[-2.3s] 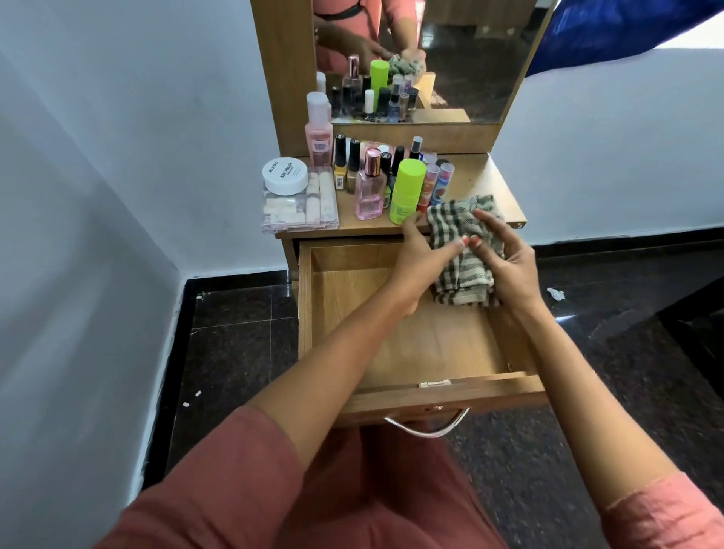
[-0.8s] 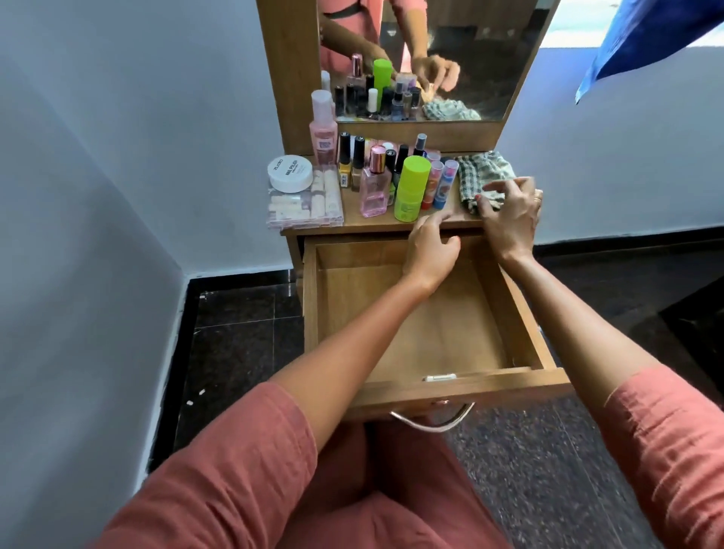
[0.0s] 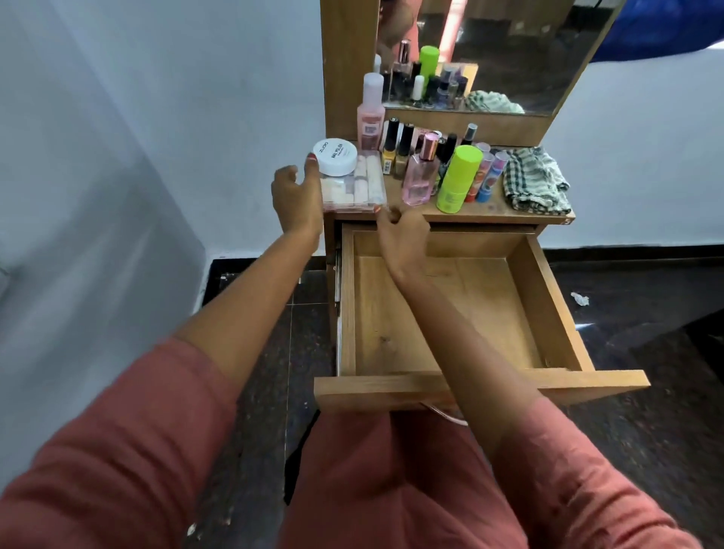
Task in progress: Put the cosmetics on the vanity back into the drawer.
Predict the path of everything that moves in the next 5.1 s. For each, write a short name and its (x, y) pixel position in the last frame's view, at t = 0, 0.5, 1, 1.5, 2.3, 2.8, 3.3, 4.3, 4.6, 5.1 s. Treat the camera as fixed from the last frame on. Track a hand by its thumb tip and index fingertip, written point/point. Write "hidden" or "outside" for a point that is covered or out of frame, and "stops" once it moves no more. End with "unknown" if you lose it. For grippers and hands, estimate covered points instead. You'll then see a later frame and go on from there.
clear plastic box of false nails: (352, 186) (351, 185) (349, 215) (384, 270) (409, 307) (409, 306) (403, 295) (396, 296) (395, 295) (391, 287)
round white jar: (335, 156) (334, 156) (330, 185) (366, 238) (392, 281) (394, 281) (381, 270) (373, 259) (372, 256) (379, 263)
left hand: (310, 158)/(299, 166) (335, 154)/(322, 165) (332, 185)/(322, 193) (364, 236)/(355, 234) (389, 283)/(374, 283) (398, 293)/(376, 262) (376, 314)/(389, 267) (371, 273)/(377, 256) (371, 270)/(377, 249) (413, 195)/(405, 164)
right hand: (381, 205)/(381, 207) (374, 196)/(379, 210) (374, 231)/(377, 239) (412, 291)/(412, 295) (434, 328)/(445, 327) (428, 318)/(437, 317) (414, 306)/(423, 304) (402, 271)/(390, 262) (399, 269)/(385, 262) (453, 178)/(480, 160)

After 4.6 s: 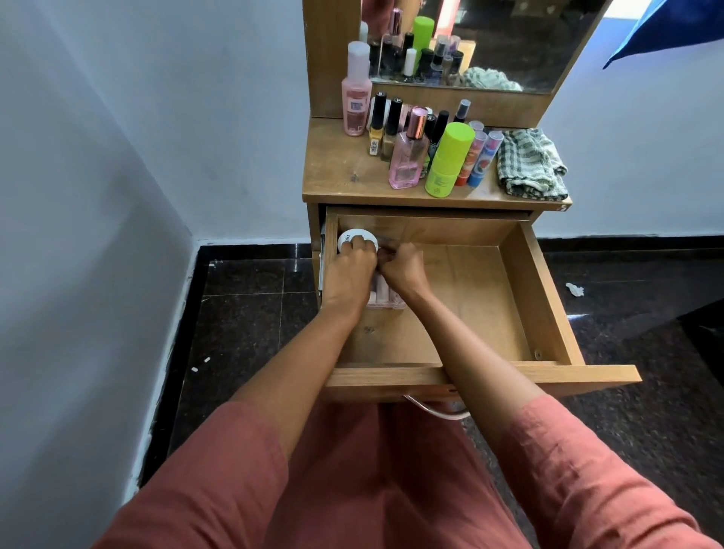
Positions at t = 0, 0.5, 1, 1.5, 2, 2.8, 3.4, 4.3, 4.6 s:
pink perfume bottle: (408, 153) (408, 153) (411, 153) (427, 180) (460, 247) (464, 246) (485, 237) (500, 234) (500, 234)
lime green bottle: (449, 160) (449, 160) (444, 166) (461, 193) (507, 250) (502, 239) (507, 237) (532, 233) (532, 233)
left hand: (357, 257)/(364, 235) (400, 176)/(391, 142) (412, 153)/(402, 135) (428, 177)/(421, 161) (450, 247)/(454, 241) (461, 255)/(453, 246) (461, 253)/(464, 247) (468, 198)/(476, 183) (482, 148)/(491, 112)
right hand: (386, 256)/(373, 249) (443, 158)/(472, 138) (432, 155)/(440, 118) (451, 198)/(455, 150) (503, 258)/(509, 223) (509, 245)/(517, 216) (513, 239)/(520, 213) (519, 209)/(517, 190) (501, 144)/(497, 106)

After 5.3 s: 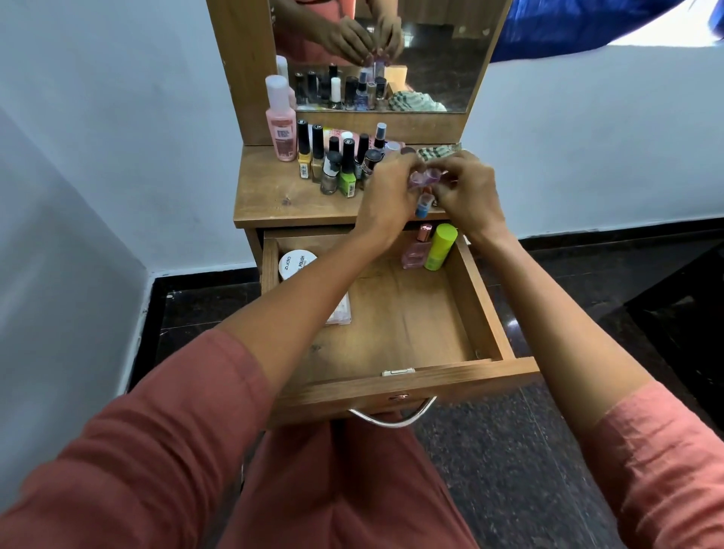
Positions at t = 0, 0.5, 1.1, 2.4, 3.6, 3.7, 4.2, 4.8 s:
red lip balm tube: (415, 188) (440, 254) (445, 259) (426, 270) stops
blue lip balm tube: (427, 194) (450, 258) (454, 259) hidden (438, 272) stops
silver glitter nail polish: (330, 168) (330, 168) (330, 168) (333, 163) (380, 245) (392, 258) (415, 272) (412, 276)
green nail polish: (347, 172) (347, 172) (347, 172) (347, 175) (393, 233) (396, 230) (395, 243) (398, 258)
left hand: (419, 179)/(420, 166) (435, 255)/(440, 248) (437, 256)/(440, 249) (328, 170)/(328, 146) (382, 246)/(385, 226) (392, 262)/(396, 247) (415, 270)/(416, 263) (385, 272)/(400, 269)
right hand: (437, 181)/(426, 162) (460, 254)/(449, 241) (459, 260)/(456, 250) (354, 155)/(343, 128) (398, 214)/(391, 201) (404, 219)/(397, 208) (400, 233)/(393, 225) (412, 241)/(407, 236)

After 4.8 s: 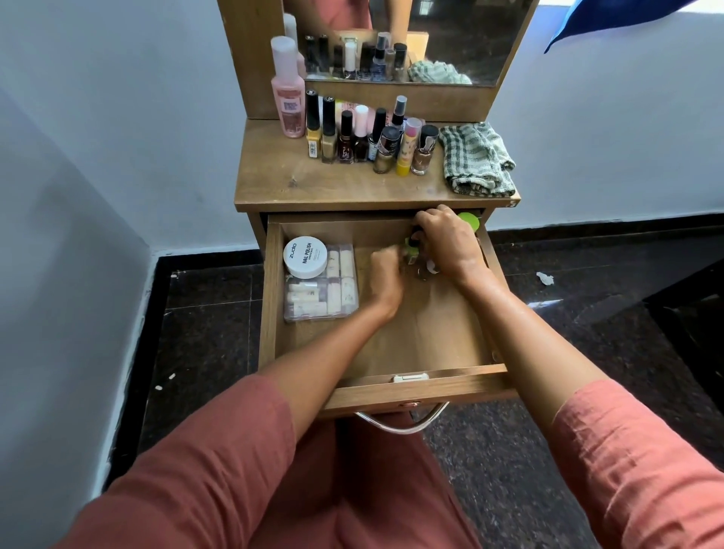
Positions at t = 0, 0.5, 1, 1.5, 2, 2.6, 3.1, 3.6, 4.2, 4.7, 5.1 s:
yellow nail polish: (313, 128) (313, 128) (313, 128) (311, 131) (319, 165) (381, 253) stops
slim olive-gold nail polish: (328, 132) (328, 132) (328, 132) (325, 134) (338, 165) (397, 249) stops
left hand: (397, 263)/(414, 260) (406, 269)/(415, 260) (325, 149)/(337, 143) (303, 100)/(316, 92) (316, 131)/(321, 115) (390, 236)/(389, 222) (389, 237)/(393, 226) (386, 238)/(396, 221) (381, 188)/(388, 177) (334, 119)/(350, 107) (338, 123)/(347, 113)
right hand: (428, 230)/(423, 224) (432, 236)/(421, 222) (361, 136)/(356, 133) (327, 102)/(327, 91) (358, 126)/(337, 119) (407, 231)/(396, 224) (412, 234)/(402, 223) (416, 235)/(402, 221) (410, 185)/(403, 184) (369, 109)/(362, 82) (369, 121)/(356, 104)

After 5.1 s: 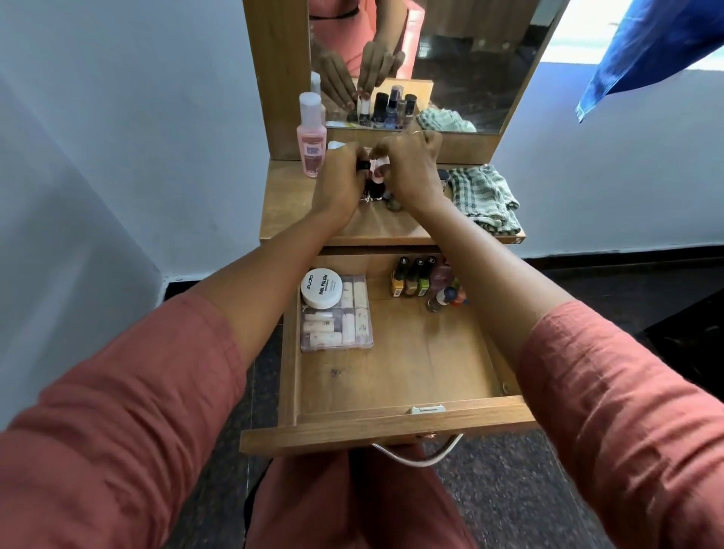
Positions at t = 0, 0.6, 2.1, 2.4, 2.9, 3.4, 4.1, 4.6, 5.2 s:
dark maroon nail polish with black cap: (364, 182) (376, 237) (375, 288) stops
dark nail polish with pale pink cap: (377, 180) (393, 230) (386, 276) stops
wide gold glitter nail polish: (394, 200) (394, 200) (394, 200) (394, 200) (394, 200) hidden hidden (418, 179) (414, 184)
left hand: (358, 168)/(366, 159) (381, 221)/(384, 204) (378, 282)/(384, 272) (378, 281)/(388, 276) (386, 240)/(390, 233) (419, 170)/(430, 141) (412, 174)/(421, 161) (425, 173)/(422, 159) (413, 174)/(418, 162)
right hand: (385, 165)/(374, 150) (399, 209)/(389, 194) (401, 265)/(391, 261) (408, 268)/(395, 254) (426, 222)/(416, 218) (452, 183)/(440, 159) (448, 183)/(436, 166) (443, 189)/(432, 174) (426, 177)/(426, 173)

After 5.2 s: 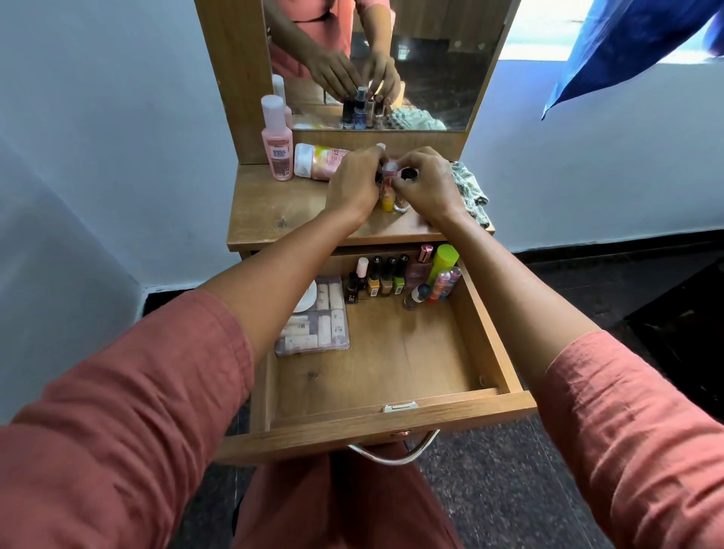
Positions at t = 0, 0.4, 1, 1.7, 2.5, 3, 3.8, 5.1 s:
wide gold glitter nail polish: (378, 182) (376, 197) (394, 269) (411, 298) (403, 293) (403, 294) (404, 294) (402, 285)
yellow lip balm tube with pink cap: (388, 188) (395, 194) (434, 261) (440, 275) (441, 270) (431, 280) hidden hidden
left hand: (378, 173)/(384, 161) (374, 188)/(382, 165) (399, 263)/(406, 238) (410, 295)/(420, 275) (403, 288)/(408, 276) (406, 287)/(407, 280) (400, 291)/(403, 277) (402, 274)/(405, 259)
right hand: (392, 175)/(393, 172) (399, 180)/(404, 179) (439, 249)/(437, 228) (447, 267)/(441, 248) (449, 261)/(445, 243) (431, 273)/(425, 263) (435, 288)/(412, 275) (420, 265)/(414, 255)

